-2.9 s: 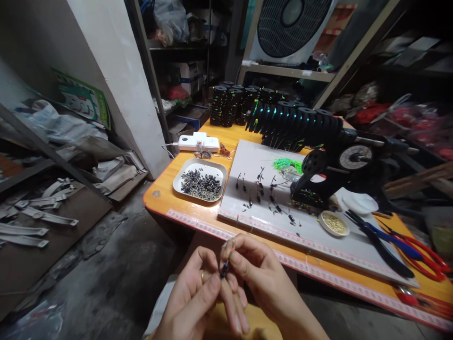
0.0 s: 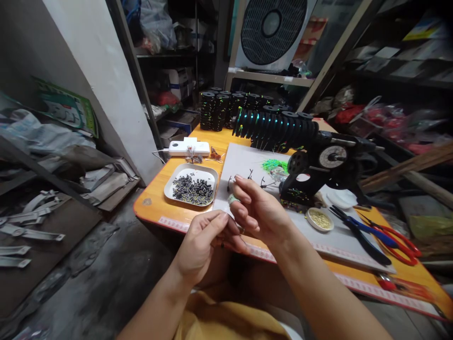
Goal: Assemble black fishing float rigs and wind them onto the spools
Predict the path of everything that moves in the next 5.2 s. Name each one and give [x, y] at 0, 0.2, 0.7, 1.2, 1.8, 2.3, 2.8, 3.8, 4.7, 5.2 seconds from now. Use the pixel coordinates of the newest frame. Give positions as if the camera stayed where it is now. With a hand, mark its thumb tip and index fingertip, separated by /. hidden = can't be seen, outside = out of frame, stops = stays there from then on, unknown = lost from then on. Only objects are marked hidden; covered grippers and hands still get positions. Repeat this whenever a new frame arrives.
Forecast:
black fishing float rig: [236, 226] [231, 227] [221, 248] [220, 250] [214, 246] [209, 231] [216, 236] stops
black fishing float rig: hidden hidden hidden hidden hidden hidden hidden [234, 286] [238, 220] [246, 220]
left hand: [232, 214]/[242, 229] [232, 217]/[240, 238] [223, 227]/[234, 248] [221, 236]/[232, 253] [222, 222]/[225, 232] [220, 222]/[221, 234] [208, 220]/[211, 202] [237, 257]/[269, 296] [237, 213]/[254, 225] [247, 216]/[257, 244]
right hand: [235, 176]/[246, 200] [234, 177]/[246, 202] [231, 179]/[243, 201] [229, 178]/[238, 202] [231, 176]/[240, 202] [237, 170]/[229, 184] [249, 161]/[246, 182] [250, 175]/[265, 201] [245, 184]/[233, 199] [255, 175]/[269, 199]

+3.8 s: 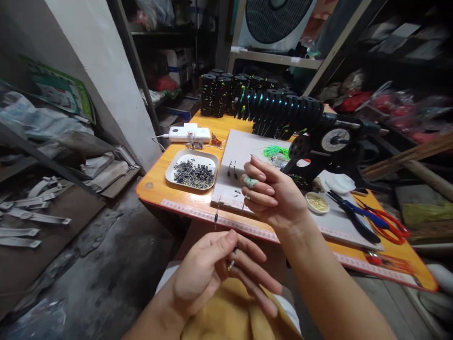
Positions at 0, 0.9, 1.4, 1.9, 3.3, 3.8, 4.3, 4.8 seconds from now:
black fishing float rig: [234, 255] [238, 198] [246, 198] [233, 210] [229, 227] [227, 246] [224, 235] [224, 244]
left hand: [236, 232]/[266, 262] [238, 192]/[254, 203] [247, 195]/[255, 220] [235, 206]/[246, 231] [226, 227]/[241, 248] [224, 232]/[239, 261] [224, 232]/[241, 249] [224, 242]/[240, 241]
right hand: [251, 156]/[265, 180] [247, 162]/[234, 178] [256, 154]/[269, 178] [240, 161]/[254, 181] [246, 158]/[257, 177] [247, 155]/[258, 175] [243, 162]/[237, 179] [227, 227]/[229, 234]

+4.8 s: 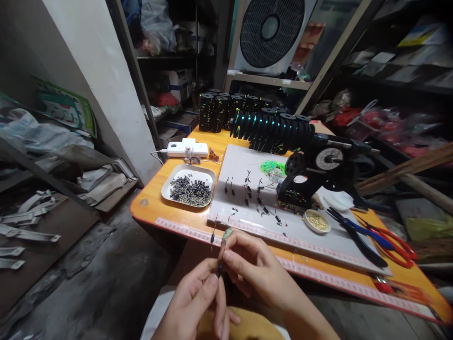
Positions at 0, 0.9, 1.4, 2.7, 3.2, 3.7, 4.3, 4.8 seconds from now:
black fishing float rig: [219, 269] [232, 242] [235, 221] [219, 251] [213, 237] [237, 237] stops
left hand: [220, 267]/[237, 265] [245, 208]/[252, 225] [240, 213]/[251, 240] [218, 222]/[235, 211] [214, 239]/[203, 210] [235, 215]/[241, 194] [241, 243]/[267, 275] [239, 252]/[267, 289]
right hand: [223, 251]/[224, 258] [240, 257]/[238, 265] [245, 173]/[251, 197] [256, 163]/[246, 162] [241, 147]/[238, 141] [258, 162]/[252, 186] [254, 175]/[263, 195] [253, 176]/[260, 195]

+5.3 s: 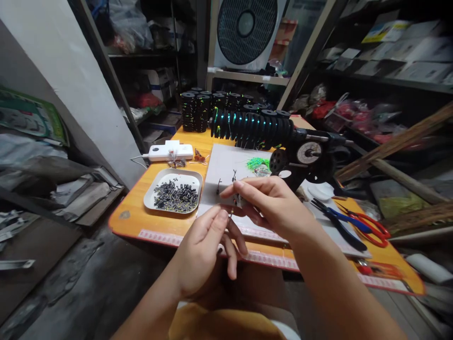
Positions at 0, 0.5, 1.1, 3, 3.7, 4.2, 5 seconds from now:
black fishing float rig: [230, 217] [231, 221] [223, 241] [216, 273] [215, 274] [219, 272] [227, 250]
left hand: [230, 209]/[245, 225] [230, 215]/[239, 242] [220, 243]/[244, 266] [215, 287]/[238, 296] [215, 284]/[231, 338] [222, 285]/[234, 313] [233, 203]/[240, 215]
right hand: [233, 182]/[220, 198] [234, 173]/[248, 195] [239, 168]/[248, 192] [219, 245]/[214, 261] [222, 239]/[217, 250] [224, 235]/[223, 244] [239, 165]/[233, 182]

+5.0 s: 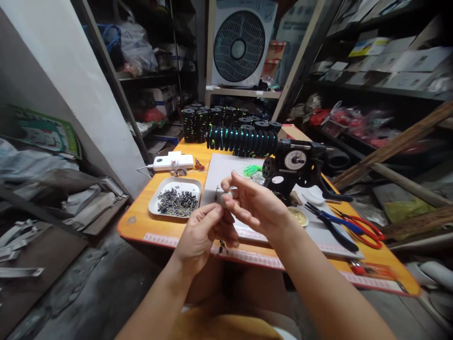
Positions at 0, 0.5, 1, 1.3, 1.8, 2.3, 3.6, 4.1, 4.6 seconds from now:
black fishing float rig: [222, 247] [221, 236] [218, 236] [214, 239] stops
black fishing float rig: hidden hidden hidden hidden hidden hidden [226, 267] [225, 219] [230, 224]
left hand: [225, 204]/[232, 215] [222, 227]/[230, 244] [217, 231]/[230, 242] [213, 237]/[223, 254] [216, 241]/[225, 228] [201, 258]/[201, 238] [224, 255]/[241, 282] [222, 210]/[235, 214] [231, 220]/[235, 240]
right hand: [230, 173]/[224, 187] [227, 172]/[232, 188] [225, 172]/[226, 187] [223, 176]/[225, 188] [229, 164]/[225, 155] [228, 172]/[226, 190] [232, 188]/[236, 209] [228, 194]/[219, 208] [234, 184]/[244, 205]

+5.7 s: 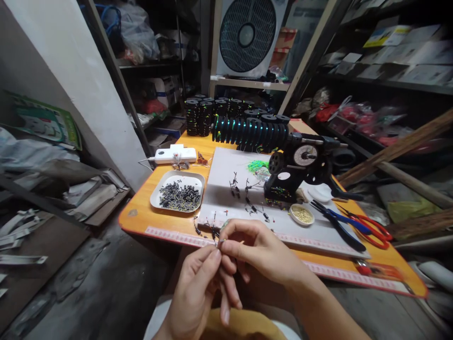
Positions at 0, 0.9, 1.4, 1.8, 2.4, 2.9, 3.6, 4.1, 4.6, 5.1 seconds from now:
black fishing float rig: [219, 248] [218, 246] [221, 239] [220, 256] [220, 267] stops
left hand: [220, 249]/[233, 270] [218, 250]/[232, 273] [225, 239]/[234, 261] [220, 248]/[241, 265] [219, 262]/[246, 273] [223, 264]/[246, 289] [224, 271]/[241, 307] [223, 277]/[231, 310] [217, 274]/[230, 311] [221, 278]/[232, 311]
right hand: [221, 245]/[224, 250] [223, 233]/[221, 244] [223, 237]/[226, 243] [226, 233]/[223, 244] [226, 243]/[225, 249] [226, 246]/[222, 255] [223, 276]/[216, 273] [222, 274]/[223, 277] [225, 276]/[221, 276] [222, 273]/[221, 276]

